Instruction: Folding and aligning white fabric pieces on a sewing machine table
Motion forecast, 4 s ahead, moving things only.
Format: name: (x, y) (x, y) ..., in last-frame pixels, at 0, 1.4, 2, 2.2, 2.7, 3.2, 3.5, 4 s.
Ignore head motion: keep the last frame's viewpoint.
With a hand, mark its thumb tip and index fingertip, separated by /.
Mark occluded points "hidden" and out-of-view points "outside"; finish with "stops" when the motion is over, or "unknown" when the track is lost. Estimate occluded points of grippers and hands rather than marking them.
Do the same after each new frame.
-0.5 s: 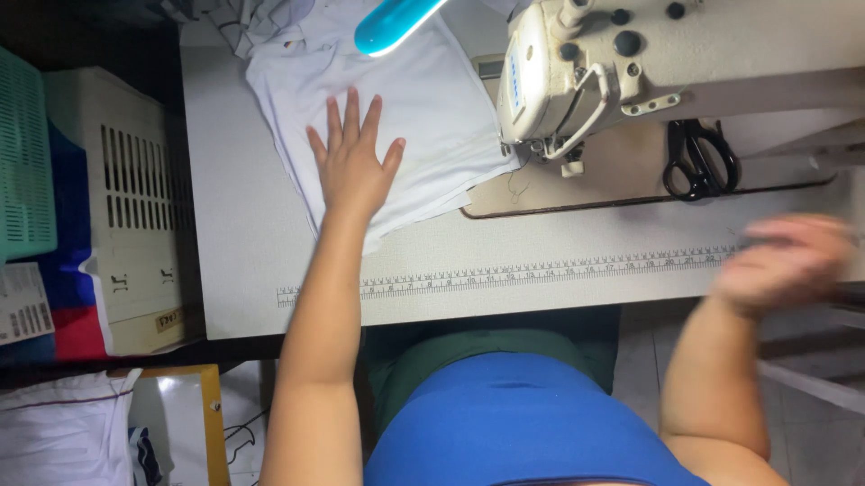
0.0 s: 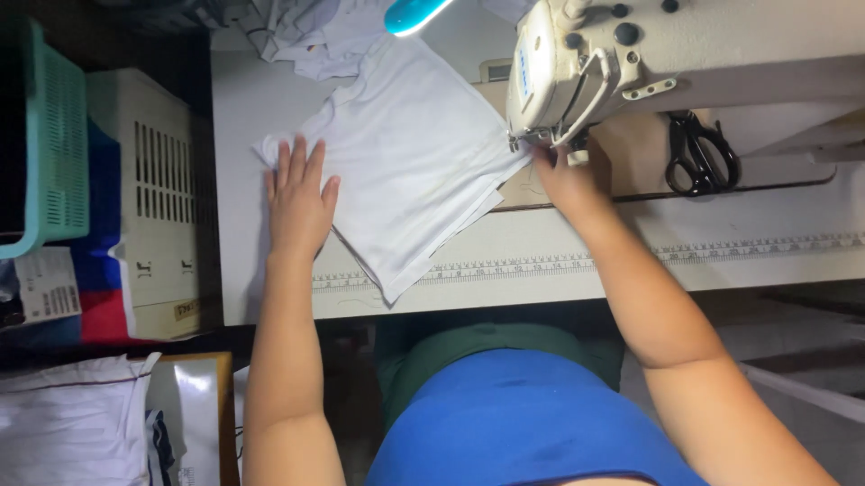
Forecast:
folded white fabric piece: (403, 165) (426, 214) (457, 235) (456, 237) (456, 234) (456, 235) (456, 232) (462, 240)
left hand: (338, 181)/(324, 147) (494, 341)/(520, 307) (482, 191)/(463, 148) (479, 193)/(458, 147) (482, 192)/(460, 146) (482, 192)/(459, 146) (483, 191)/(459, 146) (396, 196)/(366, 151)
right hand: (534, 141)/(558, 135) (538, 132)/(573, 106) (515, 196)/(526, 151) (517, 198)/(530, 151) (522, 188)/(527, 143) (519, 188)/(522, 140) (520, 188)/(522, 139) (564, 228)/(575, 183)

